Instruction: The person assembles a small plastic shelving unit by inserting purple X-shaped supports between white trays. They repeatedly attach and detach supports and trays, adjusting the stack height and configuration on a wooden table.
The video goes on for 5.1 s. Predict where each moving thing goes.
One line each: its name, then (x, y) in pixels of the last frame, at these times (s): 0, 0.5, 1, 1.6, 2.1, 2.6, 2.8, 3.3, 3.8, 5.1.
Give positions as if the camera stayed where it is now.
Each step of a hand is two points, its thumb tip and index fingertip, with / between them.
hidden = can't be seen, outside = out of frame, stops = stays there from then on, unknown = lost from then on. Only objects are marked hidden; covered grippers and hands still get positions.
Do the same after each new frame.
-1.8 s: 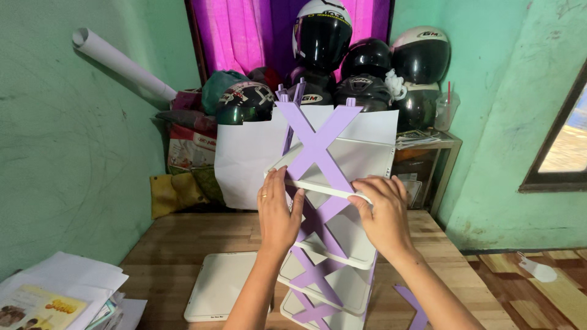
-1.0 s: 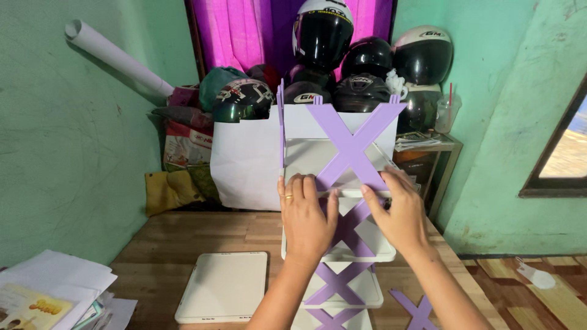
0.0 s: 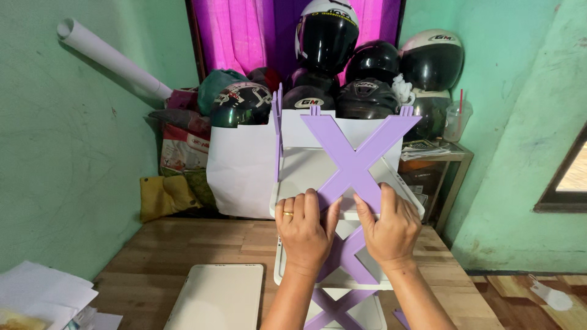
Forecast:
purple X-shaped support: (354, 167) (354, 166) (357, 168) (362, 168) (358, 167) (354, 165) (352, 165) (353, 170) (352, 170) (459, 203)
left hand: (339, 199)/(313, 191) (341, 197)/(313, 191) (341, 198)/(314, 197) (349, 179)/(338, 192) (349, 176)/(337, 191) (348, 176)/(338, 193) (349, 177)/(338, 193) (313, 200)/(308, 201) (309, 196)/(309, 202) (374, 234)/(382, 216)
right hand: (355, 197)/(379, 185) (355, 196)/(379, 186) (354, 201)/(377, 187) (385, 200)/(387, 197) (387, 197)/(388, 198) (391, 194)/(390, 193) (390, 193)/(389, 193) (392, 195)/(392, 195) (393, 196)/(391, 196) (468, 227)/(451, 225)

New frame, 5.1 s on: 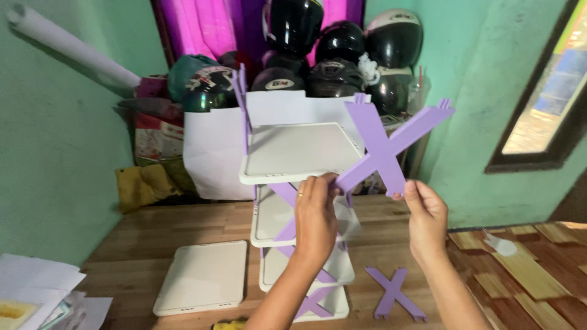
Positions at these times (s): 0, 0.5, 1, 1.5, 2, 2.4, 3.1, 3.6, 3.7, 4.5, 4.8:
purple X-shaped support: (382, 153) (419, 221) (398, 273) (399, 283) (398, 282) (397, 283) (380, 291) stops
left hand: (329, 195)/(334, 178) (384, 262)/(386, 247) (380, 301)/(379, 290) (374, 304)/(374, 300) (376, 305)/(377, 299) (377, 308)/(373, 295) (365, 266)/(365, 252) (298, 200)/(292, 178) (286, 194)/(276, 172) (290, 210)/(283, 176) (307, 215)/(300, 178)
right hand: (411, 184)/(398, 185) (441, 252)/(435, 252) (422, 302)/(420, 295) (422, 312)/(418, 301) (423, 314)/(418, 305) (416, 303)/(417, 294) (380, 252)/(379, 240) (327, 213)/(332, 187) (312, 213)/(322, 178) (322, 202)/(326, 164) (341, 195)/(335, 159)

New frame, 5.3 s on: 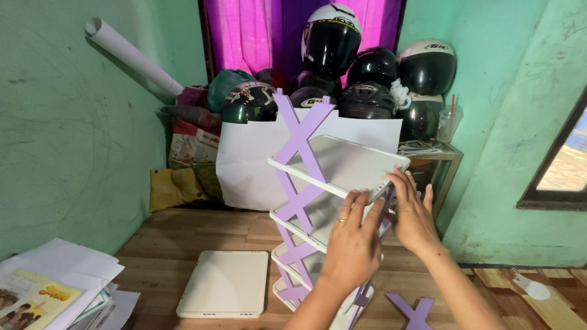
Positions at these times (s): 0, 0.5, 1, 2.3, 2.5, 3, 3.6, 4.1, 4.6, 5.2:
purple X-shaped support: (299, 137) (301, 136) (317, 143) (346, 153) (346, 153) (343, 148) (348, 146) (348, 145) (400, 169) (463, 244)
left hand: (375, 236)/(379, 198) (298, 164)/(279, 145) (306, 179)/(290, 156) (335, 182)/(315, 180) (334, 182)/(314, 179) (331, 175)/(312, 176) (334, 171)/(314, 171) (336, 172)/(314, 166) (377, 197)/(356, 176) (427, 271)/(417, 252)
right hand: (393, 213)/(391, 176) (345, 205)/(355, 179) (380, 204)/(365, 188) (349, 184)/(365, 177) (350, 184)/(366, 178) (347, 179)/(363, 175) (350, 175)/(368, 171) (351, 176)/(368, 172) (394, 202)/(411, 193) (453, 273)/(471, 272)

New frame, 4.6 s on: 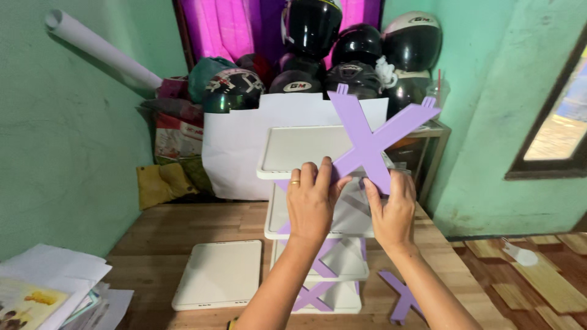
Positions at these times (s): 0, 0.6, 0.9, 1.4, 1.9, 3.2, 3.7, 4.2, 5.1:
white and purple shelving unit: (317, 225) (317, 225) (317, 225) (317, 225) (317, 225) (317, 225) (317, 225) (317, 225) (327, 211)
purple X-shaped support: (369, 147) (440, 219) (443, 253) (424, 279) (414, 288) (414, 286) (406, 279) stops
left hand: (349, 177)/(326, 157) (406, 248)/(395, 230) (419, 283)/(409, 268) (412, 308)/(399, 290) (407, 315)/(393, 299) (400, 303)/(388, 292) (395, 279)/(391, 268) (329, 217)/(329, 205) (283, 163)/(302, 171)
right hand: (366, 181)/(383, 171) (432, 248)/(450, 245) (439, 284)/(458, 277) (431, 305)/(442, 297) (422, 310)/(435, 303) (424, 303)/(436, 297) (414, 268)/(420, 259) (364, 210)/(366, 199) (356, 159)/(335, 163)

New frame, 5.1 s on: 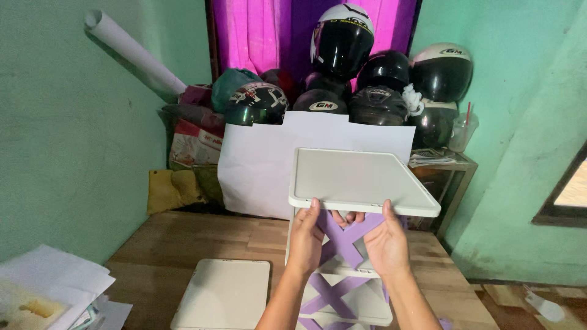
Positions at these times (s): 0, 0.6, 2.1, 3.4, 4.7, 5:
left hand: (312, 198)/(331, 208) (317, 197)/(328, 217) (331, 212)/(328, 212) (316, 255)/(318, 234) (322, 269)/(326, 260) (317, 268)/(319, 260)
right hand: (391, 202)/(366, 201) (384, 202)/(365, 214) (436, 230)/(408, 225) (386, 249)/(395, 231) (367, 249)/(371, 253) (362, 251)/(366, 257)

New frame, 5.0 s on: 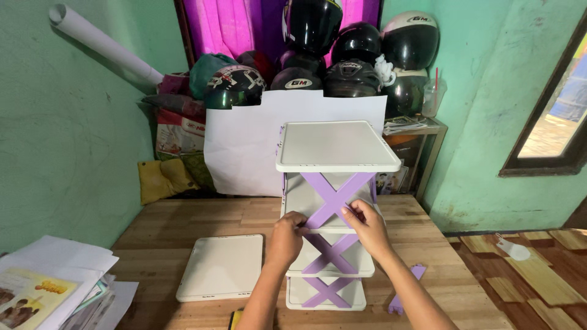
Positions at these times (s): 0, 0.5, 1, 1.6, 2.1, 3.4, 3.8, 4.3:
white and purple shelving unit: (332, 215) (334, 212) (334, 191) (334, 186) (334, 187) (333, 207) stops
left hand: (304, 230)/(305, 223) (307, 180)/(312, 175) (310, 157)/(321, 158) (312, 158)/(320, 161) (312, 155)/(319, 166) (313, 166)/(321, 170) (342, 196)/(312, 184) (356, 206)/(320, 193)
right hand: (343, 211)/(347, 215) (377, 166)/(363, 167) (372, 155)/(357, 161) (372, 154)/(359, 164) (374, 153)/(361, 168) (389, 166)/(358, 167) (398, 184)/(386, 181) (372, 218)/(372, 195)

